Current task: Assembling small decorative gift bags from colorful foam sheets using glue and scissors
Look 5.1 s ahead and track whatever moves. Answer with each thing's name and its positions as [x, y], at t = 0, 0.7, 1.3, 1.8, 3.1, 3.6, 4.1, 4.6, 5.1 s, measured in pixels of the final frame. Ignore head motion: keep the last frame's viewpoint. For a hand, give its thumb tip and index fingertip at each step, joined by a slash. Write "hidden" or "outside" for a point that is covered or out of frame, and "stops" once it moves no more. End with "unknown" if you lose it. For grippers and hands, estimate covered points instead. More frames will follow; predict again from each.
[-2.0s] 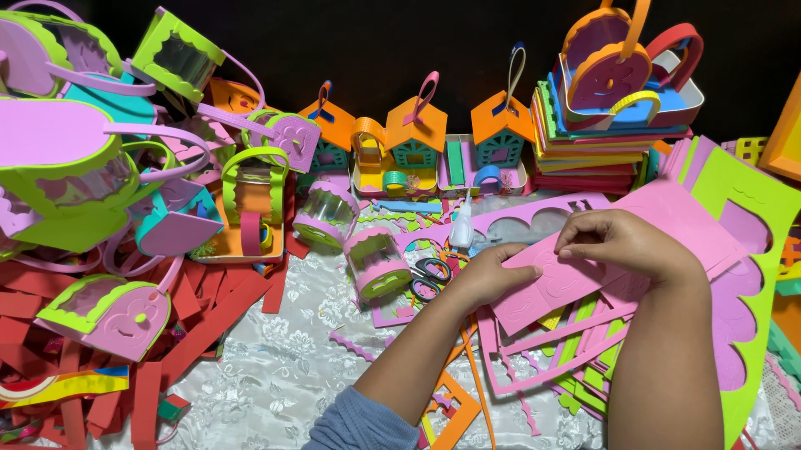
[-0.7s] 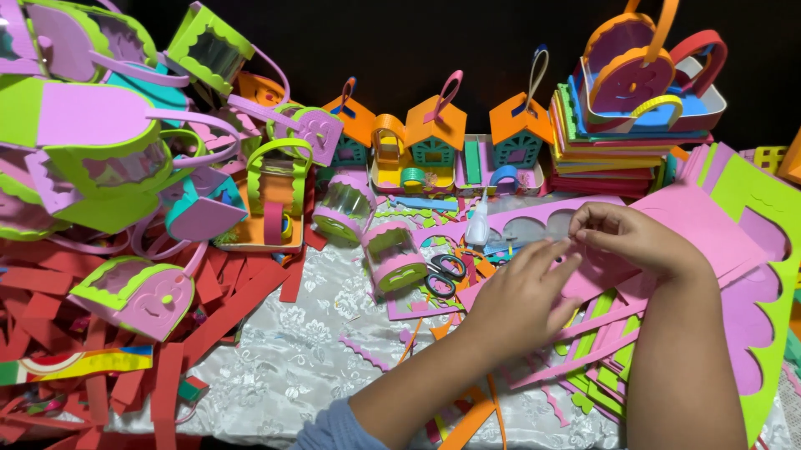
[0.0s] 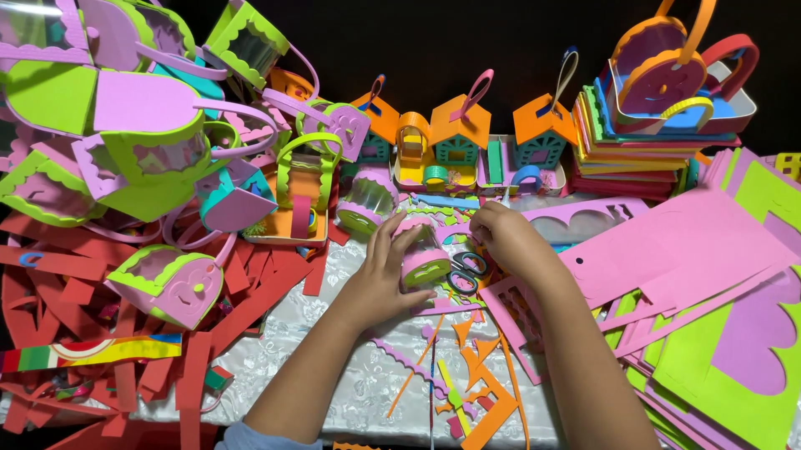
pink and green foam gift bag: [422, 254] [422, 246] [416, 250] [425, 256] [425, 255] [424, 254] [423, 253] [417, 245] [417, 233]
white glue bottle: [504, 202] [498, 201] [492, 200] [484, 226] [468, 224] [490, 198] [497, 214] [495, 196] [495, 196]
left hand: [431, 296]/[421, 228] [422, 284]/[396, 215] [397, 247]/[403, 216] [406, 253]/[401, 219] [410, 251]/[402, 218] [412, 252]/[403, 219] [411, 250]/[402, 218] [399, 246]/[383, 205] [416, 258]/[368, 207]
right hand: [482, 235]/[474, 232] [490, 214]/[489, 208] [488, 218]/[512, 179] [496, 238]/[483, 227] [483, 239]/[472, 234] [505, 207]/[524, 207] [493, 227]/[494, 222] [467, 230]/[471, 226] [438, 248]/[444, 251]

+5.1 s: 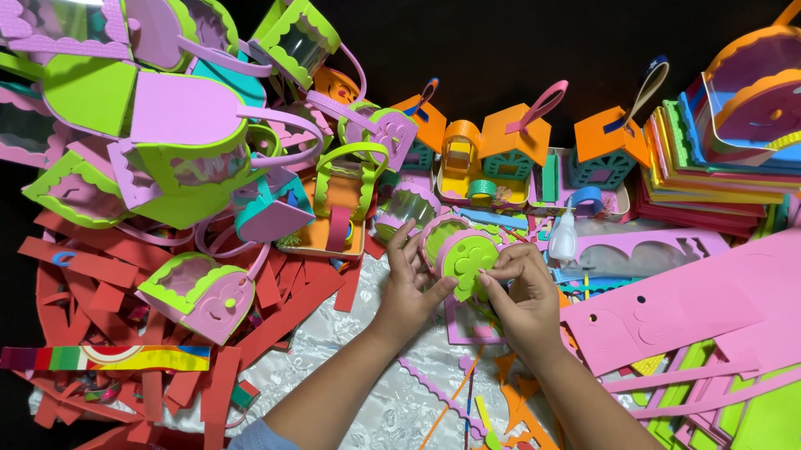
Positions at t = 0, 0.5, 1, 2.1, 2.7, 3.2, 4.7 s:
pink and green foam gift bag: [461, 255] [461, 255] [459, 254] [459, 253] [458, 253] [462, 268] [468, 288]
pink foam strip with punched holes: [663, 315] [663, 315] [663, 315] [663, 315] [663, 315] [663, 315] [721, 370]
large pink foam sheet with cutouts: [771, 294] [771, 294] [771, 294] [771, 294] [771, 294] [771, 294] outside
left hand: [458, 283]/[408, 222] [462, 286]/[411, 224] [463, 290]/[410, 228] [462, 290]/[410, 227] [460, 289]/[406, 227] [458, 304]/[419, 233] [460, 324]/[436, 256]
right hand: [484, 275]/[490, 278] [481, 274]/[488, 276] [479, 273]/[487, 275] [478, 273]/[487, 274] [478, 272]/[487, 270] [606, 236]/[602, 235] [592, 333]/[587, 318]

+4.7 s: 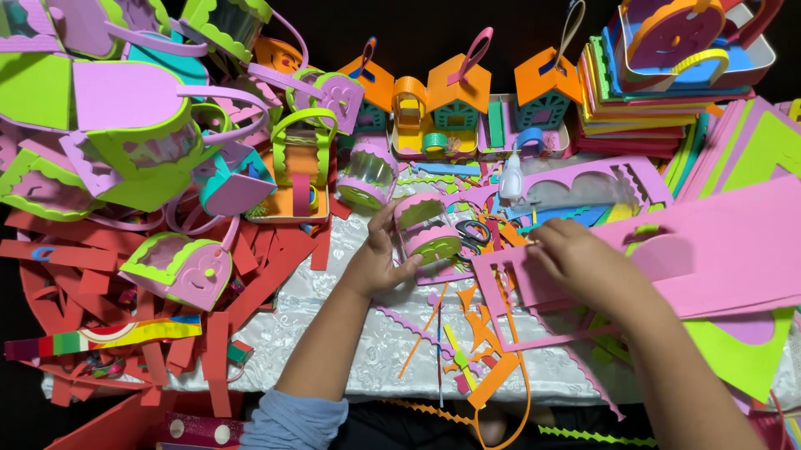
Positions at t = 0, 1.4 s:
pink foam strip with punched holes: [626, 262] [633, 246]
large pink foam sheet with cutouts: [726, 256] [689, 272]
left hand: [423, 262]/[394, 204] [380, 214]/[358, 184]
right hand: [538, 254]/[534, 243] [504, 185]/[506, 173]

